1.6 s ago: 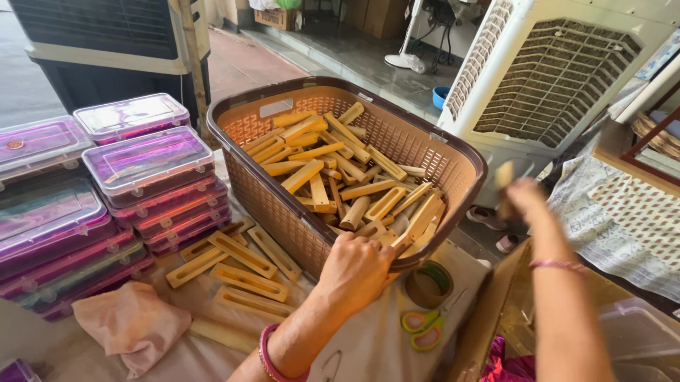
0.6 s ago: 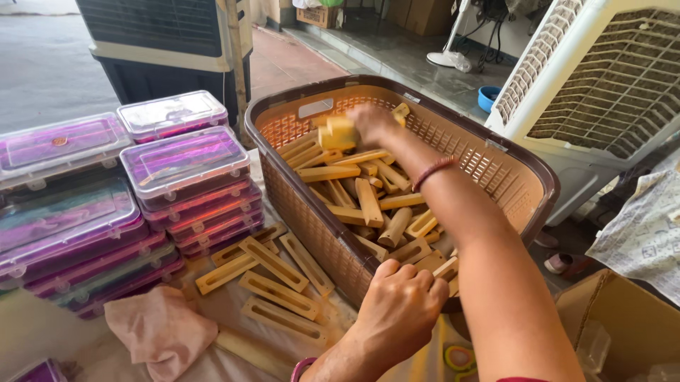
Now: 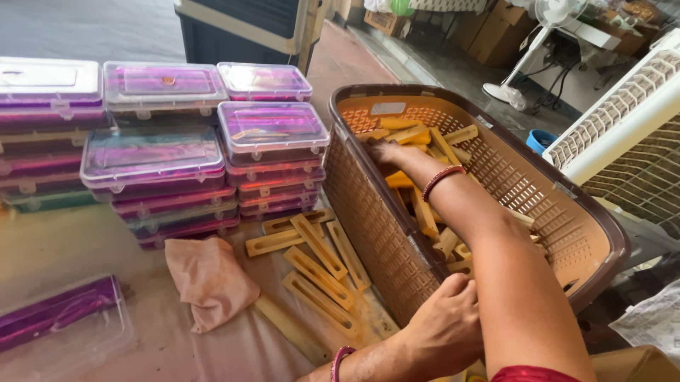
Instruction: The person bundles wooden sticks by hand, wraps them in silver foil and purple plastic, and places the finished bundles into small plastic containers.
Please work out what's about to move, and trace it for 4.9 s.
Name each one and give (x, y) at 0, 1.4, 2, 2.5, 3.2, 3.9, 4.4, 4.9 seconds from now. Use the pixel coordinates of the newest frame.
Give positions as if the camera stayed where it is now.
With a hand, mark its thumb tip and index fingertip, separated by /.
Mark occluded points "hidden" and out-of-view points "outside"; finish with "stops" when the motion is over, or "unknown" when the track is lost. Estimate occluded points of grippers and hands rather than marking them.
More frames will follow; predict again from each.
brown plastic basket: (465, 204) (416, 228) stops
pink wiping cloth: (209, 279) (209, 279) (209, 279) (209, 279) (209, 279) (189, 259) (51, 381) (124, 330)
open clear plastic box with purple lining: (58, 329) (9, 373) (60, 328) (35, 338) stops
slotted wooden stick: hidden hidden (301, 263) (204, 307) outside outside outside outside
slotted wooden stick: hidden hidden hidden hidden (201, 306) (85, 374) (86, 370) outside
handful of yellow wooden sticks: (395, 138) (314, 282) (313, 272) stops
left hand: (478, 337)/(484, 328) outside/(95, 371) (67, 375)/(20, 325) outside/(47, 353) outside outside/(35, 367) outside/(22, 376) outside
right hand: (372, 179)/(358, 161) (309, 310)/(308, 248) (315, 324)/(314, 270) (228, 328)/(224, 297) (215, 328)/(212, 289) (197, 293)/(180, 278) outside (134, 362)/(108, 347)

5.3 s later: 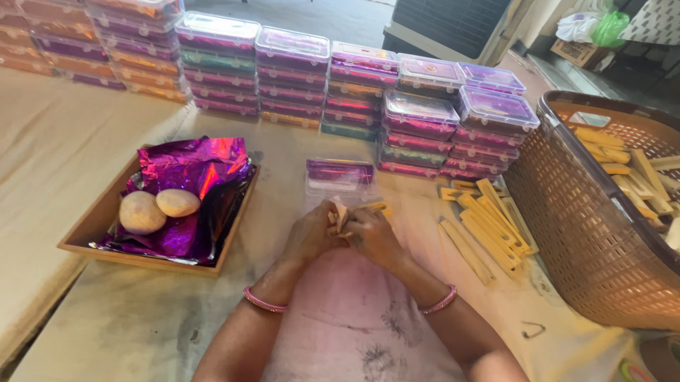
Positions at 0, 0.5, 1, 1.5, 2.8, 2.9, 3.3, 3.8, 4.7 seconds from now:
pink wiping cloth: (339, 214) (361, 216) (389, 213) (363, 216) (362, 222) (372, 217) (362, 221) (398, 208) (387, 216)
slotted wooden stick: (359, 211) (362, 215) (354, 216) (345, 221) (357, 215) (347, 218) (359, 215) (354, 215) (346, 218)
left hand: (349, 241)/(333, 214) (341, 245)/(334, 216) (340, 245)/(334, 216) (343, 244)/(335, 216) (341, 245)/(332, 229) (342, 245)/(337, 219) (342, 243)/(340, 218) (343, 241)/(339, 221) (341, 245)/(332, 191)
right hand: (354, 235)/(344, 231) (355, 228)/(352, 222) (382, 216)/(379, 204) (362, 233)/(357, 222) (351, 236)/(345, 226) (364, 224)/(358, 216) (353, 226)/(347, 211) (379, 218)/(376, 201) (364, 226)/(357, 212)

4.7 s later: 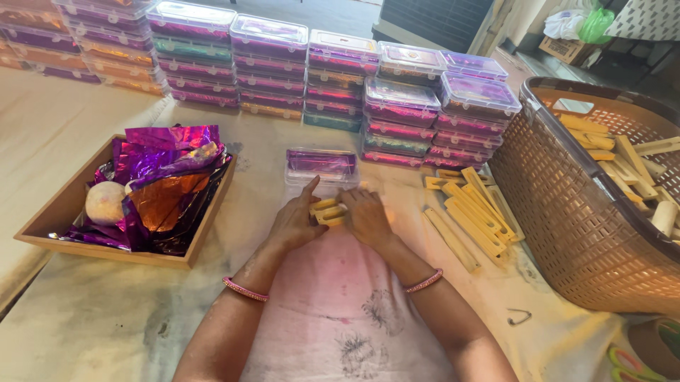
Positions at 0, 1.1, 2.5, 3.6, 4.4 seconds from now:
pink wiping cloth: (363, 192) (324, 210) (391, 213) (331, 200) (333, 211)
slotted wooden stick: (330, 204) (344, 204) (334, 207) (344, 205) (336, 208)
right hand: (349, 211)/(341, 197) (332, 226)/(326, 223) (348, 203)/(355, 202) (327, 225)/(319, 218) (340, 220)/(333, 219)

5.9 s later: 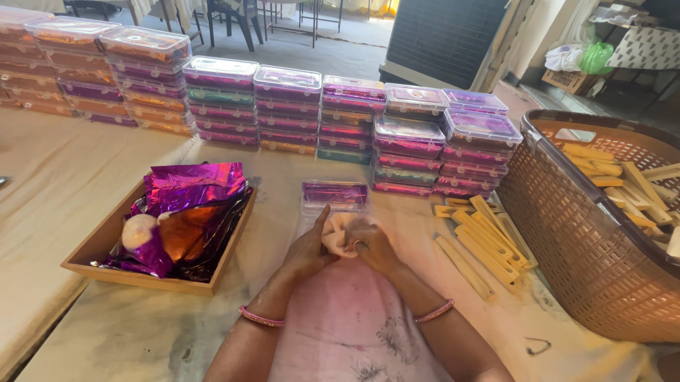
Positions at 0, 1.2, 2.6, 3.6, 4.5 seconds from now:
pink wiping cloth: (342, 232) (340, 233) (350, 232) (359, 219) (364, 218)
right hand: (360, 245)/(349, 246) (343, 253)/(335, 252) (352, 252)/(335, 248) (359, 234)/(361, 227) (369, 243)/(360, 224)

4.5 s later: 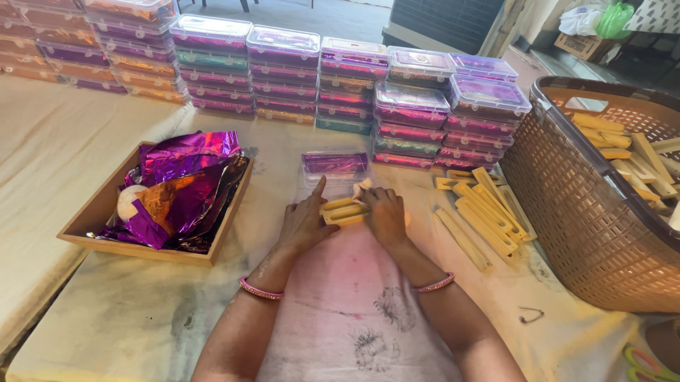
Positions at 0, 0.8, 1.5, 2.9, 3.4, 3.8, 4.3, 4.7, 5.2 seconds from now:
pink wiping cloth: (363, 189) (364, 187) (345, 189) (369, 193) (364, 193) (361, 198) (352, 201) (366, 199) (359, 195)
slotted wooden stick: (346, 214) (347, 214) (344, 217) (349, 213) (349, 213) (346, 219) (364, 210) (353, 216) (347, 218)
slotted wooden stick: (342, 204) (342, 203) (339, 207) (345, 202) (345, 202) (339, 209) (361, 197) (348, 204) (356, 202)
right hand: (368, 214)/(360, 195) (365, 208)/(360, 192) (356, 216)/(347, 197) (374, 203)/(366, 195) (368, 212)/(360, 200) (355, 223)/(347, 209) (350, 224)/(336, 215) (375, 211)/(371, 205) (349, 218)/(348, 212)

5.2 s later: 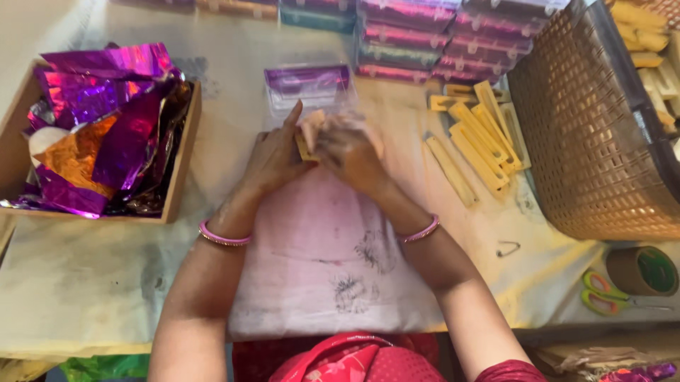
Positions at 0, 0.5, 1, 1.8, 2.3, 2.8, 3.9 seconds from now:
pink wiping cloth: (331, 128) (328, 133) (347, 122) (346, 135) (316, 127) (311, 135) (342, 123)
slotted wooden stick: (319, 152) (341, 146) (323, 149) (328, 152) (326, 149) (339, 142) (327, 151)
right hand: (321, 156)/(319, 149) (315, 162)/(302, 147) (345, 143)/(343, 127) (359, 143)/(360, 143) (327, 153)/(312, 137) (323, 159)/(311, 144) (341, 142)/(343, 136)

